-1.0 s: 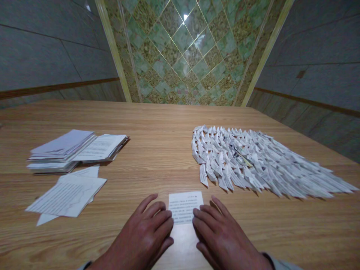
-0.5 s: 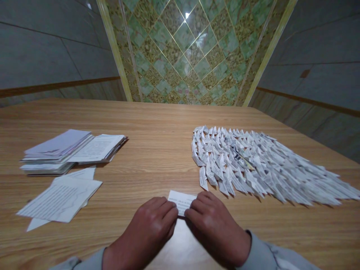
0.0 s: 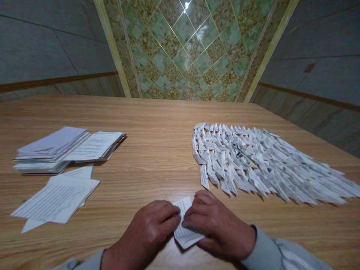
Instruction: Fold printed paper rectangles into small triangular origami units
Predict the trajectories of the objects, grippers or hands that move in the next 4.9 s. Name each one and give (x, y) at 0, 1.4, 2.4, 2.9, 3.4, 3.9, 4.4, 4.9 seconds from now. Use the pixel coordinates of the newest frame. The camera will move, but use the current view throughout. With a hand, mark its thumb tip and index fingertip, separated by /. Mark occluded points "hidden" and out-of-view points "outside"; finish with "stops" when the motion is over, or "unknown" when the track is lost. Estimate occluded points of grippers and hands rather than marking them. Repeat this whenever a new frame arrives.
small folded printed paper: (185, 224) (185, 211) (180, 215) (178, 212) (178, 209) (180, 208) (181, 205) (183, 209)
left hand: (181, 225)/(183, 225) (183, 230)/(185, 226) (171, 233)/(176, 236) (166, 230)/(172, 238) (176, 254)/(184, 228) (179, 263)/(183, 230) (180, 263)/(182, 230) (173, 237)/(178, 230)
right hand: (189, 235)/(186, 233) (192, 220)/(192, 226) (186, 208)/(178, 197) (178, 203)/(173, 196) (180, 203)/(172, 195) (185, 200)/(179, 192) (189, 227)/(182, 217) (200, 218)/(195, 226)

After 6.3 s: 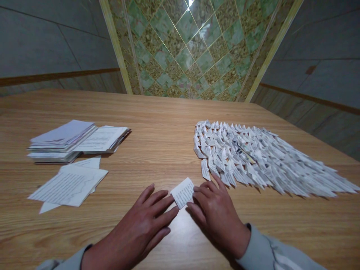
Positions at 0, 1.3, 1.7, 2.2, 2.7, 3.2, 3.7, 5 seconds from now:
small folded printed paper: (183, 193) (183, 193) (182, 194) (177, 201) (180, 194) (182, 197) stops
left hand: (165, 223)/(183, 212) (166, 219)/(180, 208) (168, 215)/(180, 210) (167, 216)/(172, 218) (166, 213)/(173, 209) (170, 220)/(183, 216) (164, 219)/(179, 218) (164, 220)/(183, 214)
right hand: (189, 203)/(191, 203) (181, 206)/(190, 200) (182, 209)/(190, 201) (184, 206)/(168, 193) (184, 204)/(187, 208) (190, 211)/(192, 215) (191, 203)/(195, 206) (186, 214)/(182, 212)

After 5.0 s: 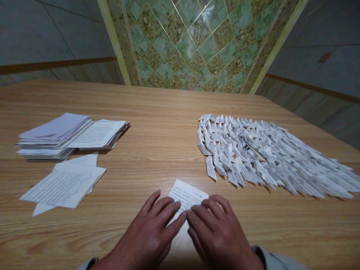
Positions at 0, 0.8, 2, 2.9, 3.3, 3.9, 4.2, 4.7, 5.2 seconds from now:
small folded printed paper: (187, 198) (183, 201) (183, 204) (186, 202) (185, 201) (185, 201) (187, 201) (186, 198) (186, 195)
left hand: (167, 222)/(187, 216) (178, 231)/(192, 222) (177, 228)/(183, 227) (180, 213)/(182, 218) (181, 208)/(177, 213) (181, 205)/(175, 209) (182, 211)/(179, 217) (185, 214)/(180, 219) (181, 200)/(176, 204)
right hand: (192, 217)/(187, 214) (194, 215)/(191, 219) (188, 222)/(193, 220) (188, 221)/(192, 222) (189, 221)/(190, 221) (188, 219)/(191, 222) (189, 220)/(192, 219) (196, 214)/(192, 217) (190, 211)/(195, 215)

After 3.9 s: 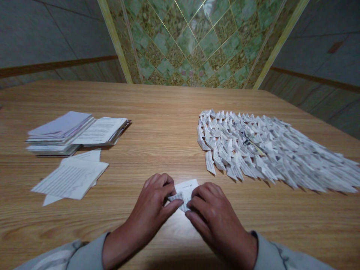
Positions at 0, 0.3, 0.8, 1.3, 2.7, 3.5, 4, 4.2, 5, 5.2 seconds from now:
left hand: (180, 198)/(175, 201) (181, 203)/(178, 209) (184, 206)/(180, 211) (181, 193)/(176, 197) (179, 194)/(177, 194) (180, 195)/(179, 190) (181, 197)/(180, 190) (181, 196)/(182, 193) (179, 195)/(182, 192) (184, 204)/(185, 201)
right hand: (187, 211)/(190, 213) (188, 212)/(191, 210) (194, 206)/(191, 209) (189, 204)/(194, 207) (189, 202)/(186, 197) (190, 199)/(184, 191) (188, 200)/(184, 191) (189, 199)/(185, 191) (193, 212)/(184, 207) (192, 210)/(185, 207)

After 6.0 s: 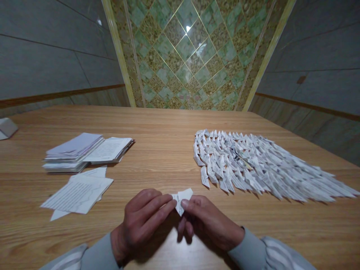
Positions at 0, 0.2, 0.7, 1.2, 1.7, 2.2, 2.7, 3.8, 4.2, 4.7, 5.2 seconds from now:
small folded printed paper: (182, 201) (178, 188) (176, 193) (181, 200) (184, 198) (182, 199) (182, 199) (186, 211) stops
left hand: (165, 212)/(176, 205) (159, 195)/(165, 194) (181, 198)/(180, 208) (187, 208)/(182, 216) (186, 212)/(182, 227) (181, 202)/(180, 210) (181, 205)/(181, 203) (183, 214)/(183, 226) (181, 223)/(177, 231) (177, 223)/(177, 229) (177, 214)/(183, 211)
right hand: (184, 198)/(178, 223) (181, 192)/(182, 205) (178, 196)/(174, 216) (177, 203)/(184, 205) (183, 196)/(189, 207) (181, 200)/(188, 209) (182, 199)/(190, 208) (193, 204)/(188, 198) (195, 212)/(194, 207) (192, 206)/(191, 208) (188, 201)/(195, 213)

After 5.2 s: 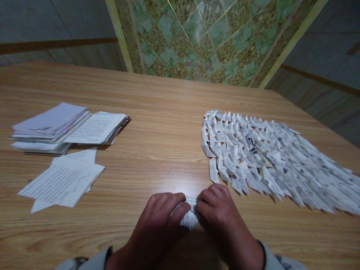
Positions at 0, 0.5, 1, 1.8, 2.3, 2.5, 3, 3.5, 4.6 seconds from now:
small folded printed paper: (191, 211) (190, 211) (185, 205) (187, 210) (187, 210) (189, 211) (187, 211) (187, 215) (188, 200)
left hand: (180, 212)/(187, 210) (185, 213)/(187, 210) (192, 219)/(186, 210) (179, 221)/(181, 211) (176, 217)/(181, 212) (172, 216)/(178, 211) (181, 207)/(186, 197) (181, 212)/(186, 201) (183, 207)/(176, 211)
right hand: (194, 201)/(201, 214) (194, 205)/(197, 217) (191, 221)/(185, 208) (190, 229)/(192, 210) (186, 233)/(192, 211) (192, 233)/(199, 216) (195, 206)/(201, 210) (192, 215)/(193, 208) (193, 204)/(197, 213)

